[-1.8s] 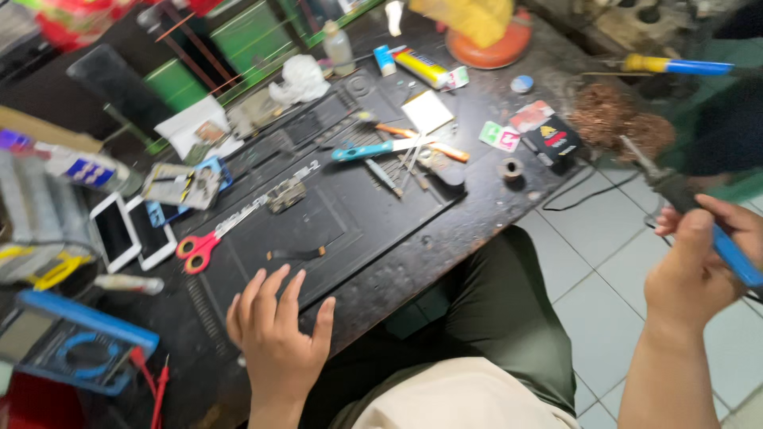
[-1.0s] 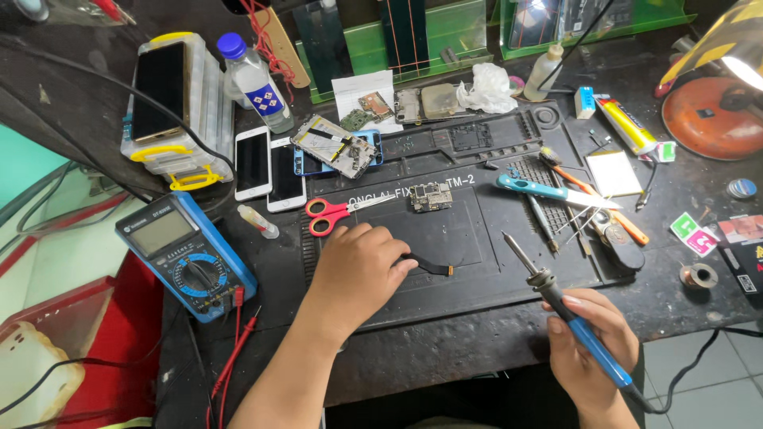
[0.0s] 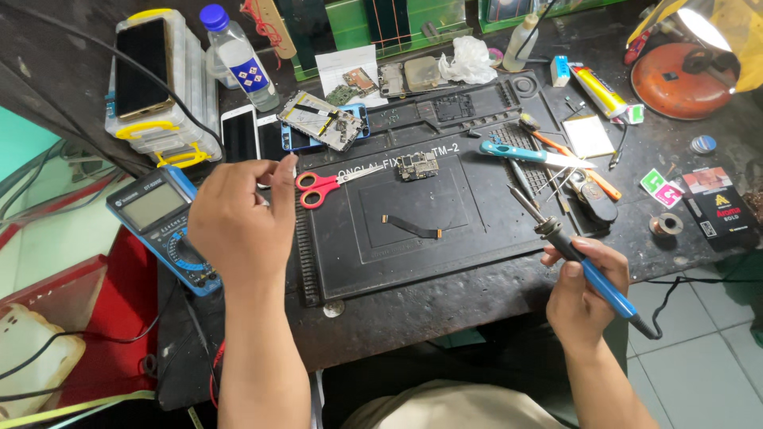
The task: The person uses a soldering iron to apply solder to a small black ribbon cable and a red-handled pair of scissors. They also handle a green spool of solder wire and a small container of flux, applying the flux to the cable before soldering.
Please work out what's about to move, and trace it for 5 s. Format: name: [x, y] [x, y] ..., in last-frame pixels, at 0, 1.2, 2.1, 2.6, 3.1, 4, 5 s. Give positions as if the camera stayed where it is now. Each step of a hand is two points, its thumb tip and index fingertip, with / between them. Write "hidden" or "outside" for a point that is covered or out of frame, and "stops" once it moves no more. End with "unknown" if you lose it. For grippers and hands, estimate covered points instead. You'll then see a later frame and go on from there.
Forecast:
blue-handled soldering iron: [573, 256] [579, 259] [580, 190] [536, 167] [521, 170] [518, 171] [537, 164]
small yellowish flux syringe: hidden [239, 188] [375, 188] [396, 192] [397, 193] [401, 192] [390, 185]
left hand: [289, 157]/[275, 181] [262, 190]/[218, 181] [380, 198]/[378, 161] [392, 196]/[400, 169] [392, 196]/[402, 171] [395, 195]/[405, 170] [384, 190]/[394, 163]
right hand: [573, 268]/[580, 252] [582, 272]/[584, 253] [594, 190]/[587, 182] [548, 154]/[537, 159] [534, 157]/[530, 159] [531, 158]/[527, 162] [553, 152]/[545, 156]

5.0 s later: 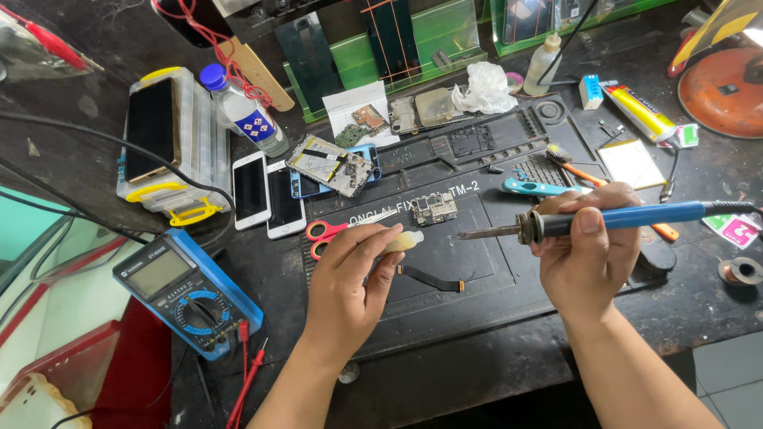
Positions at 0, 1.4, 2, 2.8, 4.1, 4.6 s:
blue-handled soldering iron: [570, 223] [582, 214] [581, 343] [547, 329] [531, 334] [525, 335]
small yellowish flux syringe: [401, 242] [268, 247] [265, 255] stops
small black ribbon cable: [430, 280] [430, 280] [444, 286] [434, 286] [443, 282] [447, 279]
left hand: [391, 255]/[400, 227] [276, 261]/[215, 236] [434, 290]/[431, 289] [418, 323]/[417, 281] [437, 323]/[437, 282] [439, 323]/[439, 276]
right hand: [589, 211]/[579, 211] [602, 211]/[587, 202] [547, 325]/[584, 328] [520, 326]/[537, 307] [509, 330]/[521, 313] [503, 332]/[514, 311]

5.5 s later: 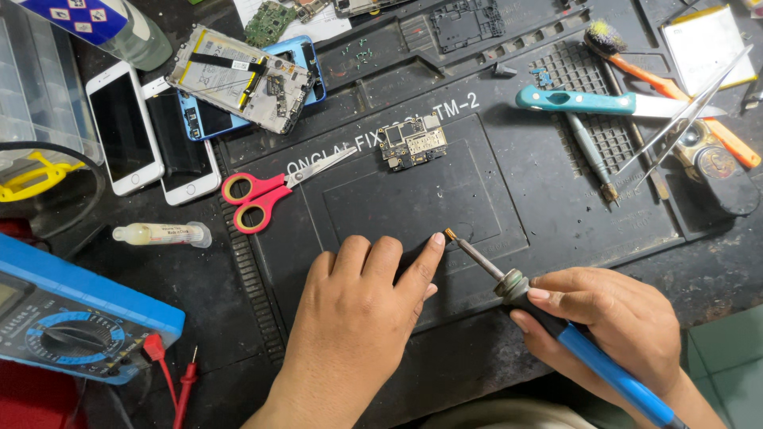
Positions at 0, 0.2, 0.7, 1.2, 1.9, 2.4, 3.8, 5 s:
left hand: [428, 287]/[439, 240] [430, 288]/[440, 239] [428, 287]/[440, 238] [429, 282]/[441, 237] [410, 284]/[439, 238] [418, 283]/[441, 237] [411, 283]/[440, 237] [419, 281]/[440, 236]

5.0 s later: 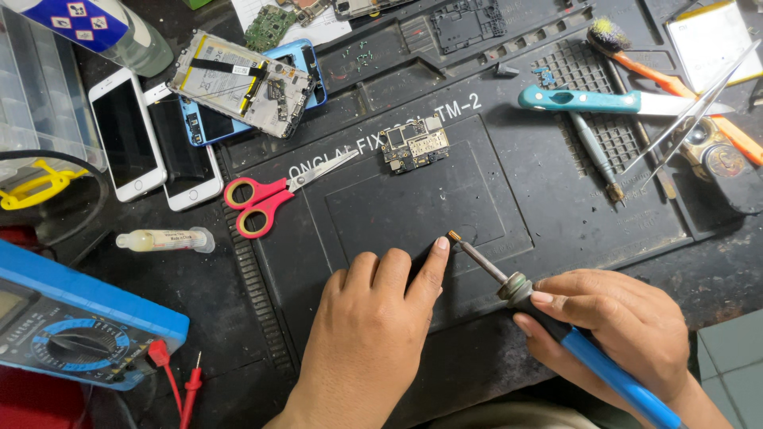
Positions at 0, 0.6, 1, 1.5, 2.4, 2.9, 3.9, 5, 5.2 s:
blue-handled soldering iron: [556, 328] [557, 327] [556, 325] [555, 325] [586, 278] [582, 281] stops
left hand: [422, 284]/[443, 239] [419, 286]/[443, 240] [419, 287]/[443, 241] [423, 286]/[442, 242] [402, 290]/[442, 240] stops
right hand: [518, 319]/[543, 302] [519, 318]/[543, 300] [517, 318]/[539, 298] [516, 319]/[539, 300] [545, 274]/[571, 263] [543, 275]/[572, 265] stops

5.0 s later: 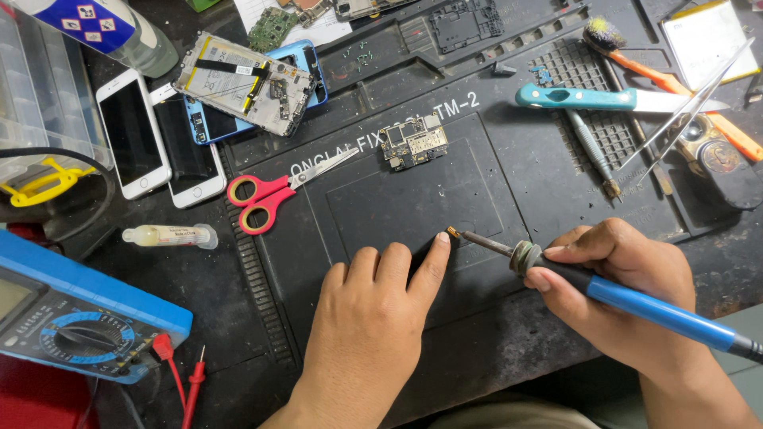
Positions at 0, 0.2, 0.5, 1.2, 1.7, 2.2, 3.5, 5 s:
blue-handled soldering iron: [577, 280] [577, 280] [578, 280] [579, 281] [623, 268] [654, 274] [616, 230] [595, 261]
small black ribbon cable: [449, 234] [449, 234] [450, 234] [450, 233] [428, 234] [405, 241] [437, 268] [425, 226]
left hand: [397, 284]/[441, 237] [398, 285]/[440, 237] [399, 285]/[441, 237] [397, 286]/[441, 236] [395, 264]/[431, 243] [408, 254]/[396, 240] [432, 286]/[435, 275] [345, 205]/[338, 176]
right hand: [536, 276]/[569, 264] [537, 275]/[567, 264] [536, 275]/[567, 264] [538, 276]/[570, 266] [592, 274]/[613, 247] [632, 276]/[608, 259] [531, 252]/[581, 236] [548, 265]/[559, 252]

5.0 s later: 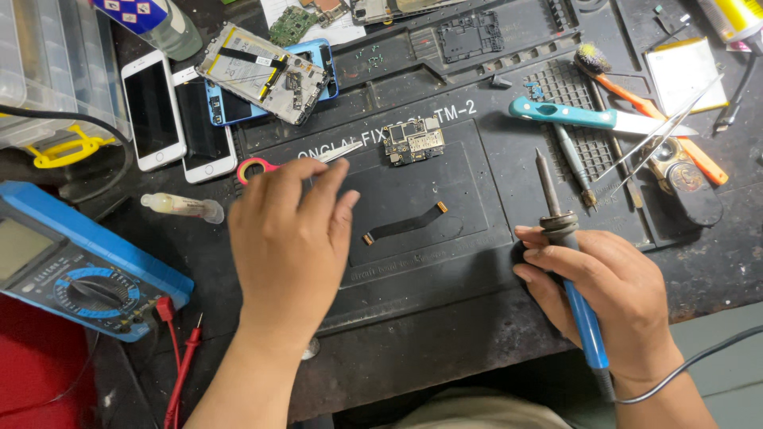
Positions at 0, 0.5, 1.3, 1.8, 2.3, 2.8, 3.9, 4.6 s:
blue-handled soldering iron: [566, 262] [570, 264] [580, 261] [574, 256] [575, 257] [552, 259] [518, 283] [508, 287]
red-handled scissors: [277, 170] [314, 176] [429, 246] [417, 254] [408, 257] [409, 257] [412, 252] [415, 253]
left hand: [347, 194]/[343, 167] [310, 185]/[318, 171] [425, 263]/[449, 236] [437, 274]/[443, 205] [447, 280]/[416, 221] [409, 264]/[419, 224] [431, 296]/[419, 232] [428, 299]/[421, 230]
right hand: [525, 263]/[536, 252] [529, 260]/[537, 258] [536, 258]/[548, 251] [535, 256]/[543, 249] [533, 256]/[544, 249] [544, 270]/[556, 240] [488, 279]/[512, 267] [481, 283]/[502, 268]

